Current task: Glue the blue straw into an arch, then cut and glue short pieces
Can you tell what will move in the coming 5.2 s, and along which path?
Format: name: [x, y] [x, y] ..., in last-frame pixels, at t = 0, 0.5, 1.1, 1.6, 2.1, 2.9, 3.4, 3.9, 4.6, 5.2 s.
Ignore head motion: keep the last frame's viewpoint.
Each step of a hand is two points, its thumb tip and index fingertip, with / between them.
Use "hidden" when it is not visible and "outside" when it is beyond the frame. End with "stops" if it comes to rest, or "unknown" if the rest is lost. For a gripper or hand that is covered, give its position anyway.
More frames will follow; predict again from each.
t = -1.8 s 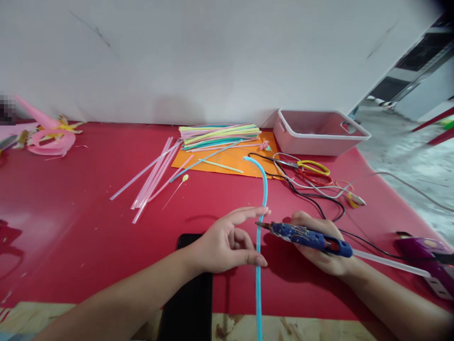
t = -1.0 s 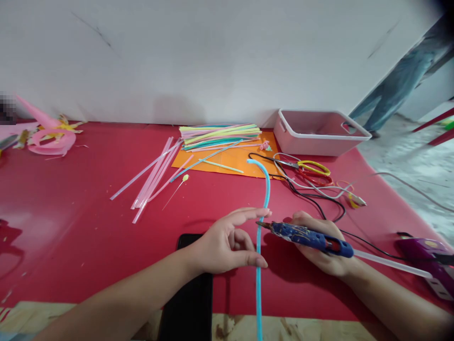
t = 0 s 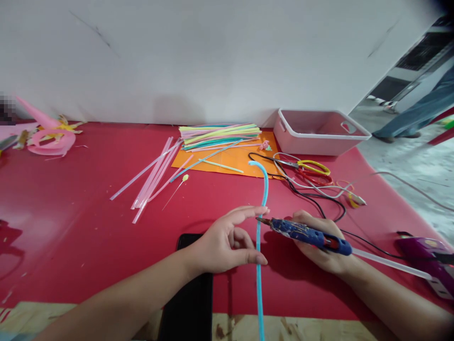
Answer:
long curved blue straw: [259, 226] [258, 220] [256, 218] [256, 219] [257, 220] [257, 221] [258, 222] [259, 224] [259, 224] [257, 217]
dark blue hot glue gun: [308, 235] [314, 243] [308, 245] [307, 245] [308, 242] [308, 239] [307, 237] [308, 236] [309, 234] [309, 248]
left hand: [272, 269]/[268, 211] [271, 261]/[259, 204] [266, 258]/[262, 202] [266, 258]/[264, 202] [267, 261]/[264, 204] [268, 265]/[267, 206] [269, 266]/[268, 207] [271, 268]/[268, 208] [270, 268]/[268, 209] [272, 258]/[260, 203]
right hand: [293, 238]/[294, 238] [296, 241]/[293, 241] [294, 250]/[291, 247] [294, 249]/[290, 245] [295, 247]/[289, 243] [293, 242]/[288, 239] [294, 240]/[288, 237] [294, 239]/[288, 235] [293, 235]/[294, 235] [297, 252]/[291, 247]

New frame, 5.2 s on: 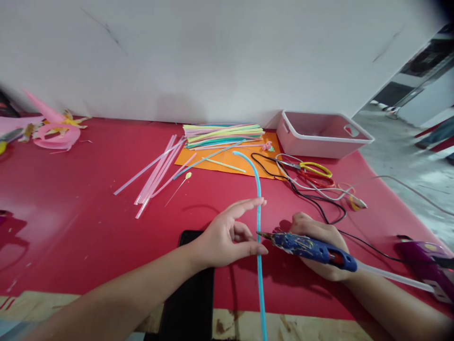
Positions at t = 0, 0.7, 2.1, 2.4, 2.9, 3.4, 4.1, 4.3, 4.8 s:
long curved blue straw: [259, 216] [252, 209] [251, 207] [255, 210] [257, 211] [258, 214] [257, 212] [259, 214] [261, 219]
dark blue hot glue gun: [310, 248] [305, 240] [306, 238] [306, 238] [309, 240] [306, 245] [307, 240] [308, 246] [310, 243]
left hand: [274, 256]/[262, 202] [259, 241]/[256, 198] [265, 240]/[254, 195] [271, 249]/[257, 198] [271, 251]/[262, 199] [270, 255]/[265, 202] [268, 253]/[263, 201] [271, 256]/[265, 200] [271, 266]/[269, 205]
right hand: [298, 252]/[292, 246] [296, 241]/[289, 238] [296, 239]/[290, 236] [295, 238]/[290, 234] [294, 240]/[289, 235] [296, 248]/[290, 243] [295, 242]/[290, 236] [299, 249]/[289, 245] [300, 246]/[292, 244]

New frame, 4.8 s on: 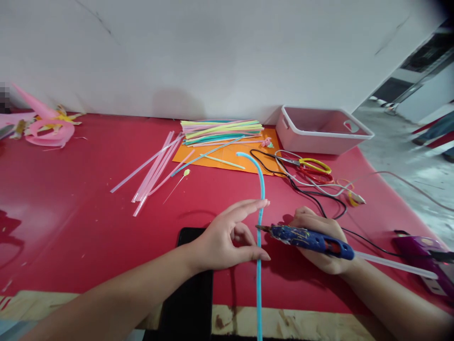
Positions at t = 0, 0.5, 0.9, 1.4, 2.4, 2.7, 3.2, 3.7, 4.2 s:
long curved blue straw: [260, 216] [261, 217] [261, 217] [260, 217] [243, 190] [254, 197] [264, 206] [260, 198] [257, 197]
dark blue hot glue gun: [309, 240] [310, 235] [309, 233] [310, 230] [282, 205] [275, 209] [286, 212] stops
left hand: [270, 262]/[268, 202] [270, 263]/[271, 204] [271, 260]/[270, 204] [273, 262]/[270, 204] [263, 229]/[244, 182] [267, 242]/[259, 191] [258, 245]/[274, 203] [265, 246]/[267, 198] [268, 245]/[261, 193]
right hand: [299, 242]/[291, 240] [297, 237]/[294, 236] [296, 234]/[292, 233] [296, 231]/[295, 232] [297, 217]/[285, 202] [297, 224]/[287, 212] [260, 226]/[260, 230] [258, 213]/[259, 217] [290, 195]/[286, 194]

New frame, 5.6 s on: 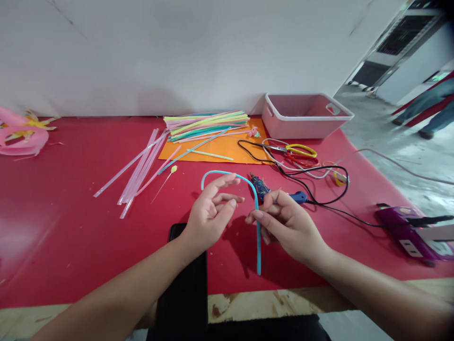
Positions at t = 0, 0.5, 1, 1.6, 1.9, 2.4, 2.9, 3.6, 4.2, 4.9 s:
long curved blue straw: [253, 188] [243, 191] [241, 184] [236, 177] [237, 181] [232, 180] [232, 175] [236, 172] [231, 170] [231, 168]
dark blue hot glue gun: [270, 193] [270, 193] [270, 193] [270, 193] [270, 193] [270, 193] [270, 193] [270, 193] [268, 196] [311, 191]
left hand: [236, 201]/[236, 178] [244, 209]/[247, 199] [253, 216]/[247, 195] [253, 219]/[240, 183] [252, 217]/[237, 179] [246, 206]/[239, 189] [246, 206]/[239, 187] [253, 220]/[243, 185] [249, 211]/[237, 182] [248, 213]/[240, 183]
right hand: [254, 210]/[267, 211] [251, 217]/[263, 218] [249, 216]/[262, 218] [249, 230]/[260, 227] [244, 231]/[258, 226] [248, 220]/[261, 222] [247, 224]/[260, 223] [248, 222]/[261, 222] [293, 205]/[276, 190] [290, 203]/[287, 200]

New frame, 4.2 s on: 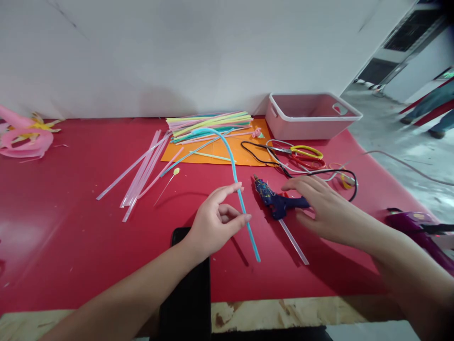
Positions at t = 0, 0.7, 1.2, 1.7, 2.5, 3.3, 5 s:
long curved blue straw: [235, 173] [235, 171] [240, 171] [240, 174] [240, 173] [241, 173] [244, 174]
dark blue hot glue gun: [274, 200] [321, 197] [296, 212] [297, 211] [292, 207] [292, 204] [292, 202]
left hand: [254, 216]/[241, 186] [252, 218]/[244, 186] [254, 222]/[249, 188] [254, 221]/[247, 186] [251, 223]/[249, 187] stops
right hand: [299, 209]/[281, 194] [296, 207]/[293, 204] [288, 221]/[284, 224] [287, 223]/[288, 224] [287, 221]/[288, 222] [286, 220]/[288, 221] [283, 217]/[288, 220]

